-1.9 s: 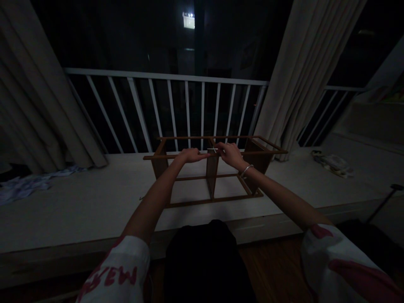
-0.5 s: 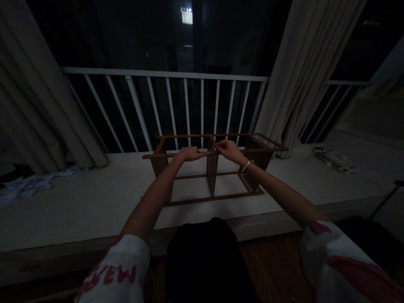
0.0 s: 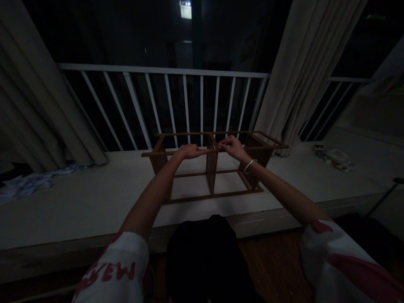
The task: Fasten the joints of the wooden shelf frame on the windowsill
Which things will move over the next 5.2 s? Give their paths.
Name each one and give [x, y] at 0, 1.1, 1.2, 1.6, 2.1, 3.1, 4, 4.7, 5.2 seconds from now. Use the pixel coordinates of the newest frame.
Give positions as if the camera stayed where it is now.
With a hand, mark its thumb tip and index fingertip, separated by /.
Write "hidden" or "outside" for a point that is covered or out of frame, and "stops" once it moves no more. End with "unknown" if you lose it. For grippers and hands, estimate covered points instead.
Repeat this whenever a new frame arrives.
left hand: [208, 152]/[196, 158] [208, 151]/[197, 157] [208, 151]/[197, 158] [209, 151]/[197, 158] [209, 147]/[201, 156] [216, 140]/[214, 145] stops
right hand: [221, 145]/[221, 144] [217, 146]/[216, 146] [218, 145]/[216, 147] [222, 145]/[217, 146] [221, 145]/[219, 146] [219, 142]/[220, 145] [220, 141]/[219, 141] [220, 139]/[216, 138] [220, 142]/[221, 140]

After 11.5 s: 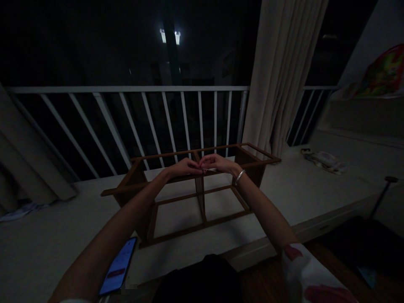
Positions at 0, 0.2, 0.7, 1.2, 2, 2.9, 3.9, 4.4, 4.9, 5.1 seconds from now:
small metal hex key: [210, 169] [210, 169] [200, 169] [199, 169] [199, 169] [201, 167] stops
right hand: [205, 168]/[200, 166] [205, 169]/[201, 169] [205, 171]/[200, 170] [204, 170]/[201, 169] [204, 170]/[202, 170] [203, 169]/[204, 166] [204, 169]/[207, 168] [205, 170]/[206, 170] [204, 168]/[210, 168] [204, 168]/[210, 169]

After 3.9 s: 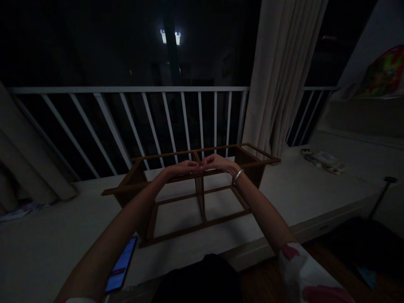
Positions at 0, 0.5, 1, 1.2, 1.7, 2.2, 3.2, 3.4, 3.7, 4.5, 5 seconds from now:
right hand: [204, 169]/[206, 169] [204, 170]/[206, 171] [203, 169]/[209, 169] [203, 169]/[209, 170] [204, 171]/[204, 173] [203, 172]/[201, 170] [203, 170]/[202, 171] [203, 171]/[202, 172] [202, 170]/[202, 170] [202, 161]/[201, 163] [201, 158]/[207, 164]

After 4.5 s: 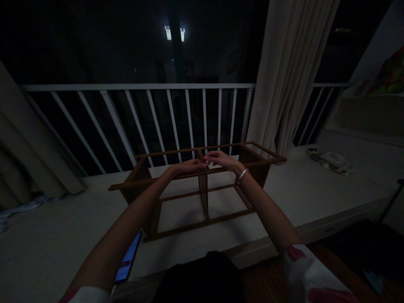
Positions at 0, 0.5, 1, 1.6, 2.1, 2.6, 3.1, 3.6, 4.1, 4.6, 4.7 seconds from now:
small metal hex key: [209, 163] [208, 162] [212, 169] [208, 173] [204, 172] [204, 168] [204, 168] [206, 164] [205, 166] [208, 167] [208, 167]
right hand: [206, 158]/[205, 160] [206, 156]/[212, 162] [206, 164]/[207, 164] [209, 170]/[204, 167] [208, 172]/[205, 170] [207, 170]/[207, 169] [207, 169]/[207, 169] [206, 161]/[207, 164] [205, 164]/[202, 162] stops

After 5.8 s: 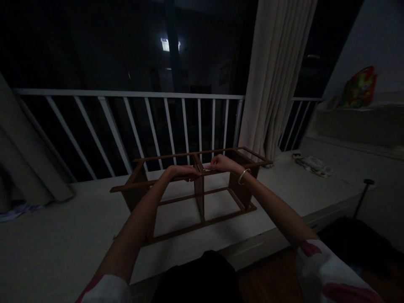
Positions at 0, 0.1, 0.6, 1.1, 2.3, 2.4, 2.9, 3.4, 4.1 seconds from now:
left hand: [201, 174]/[198, 180] [201, 174]/[197, 180] [199, 175]/[194, 179] [199, 175]/[194, 179] [200, 175]/[194, 179] [200, 174]/[195, 179] [201, 176]/[194, 183] [201, 177]/[191, 182] [201, 178]/[189, 181]
right hand: [207, 168]/[214, 170] [207, 169]/[215, 171] [206, 172]/[209, 174] stops

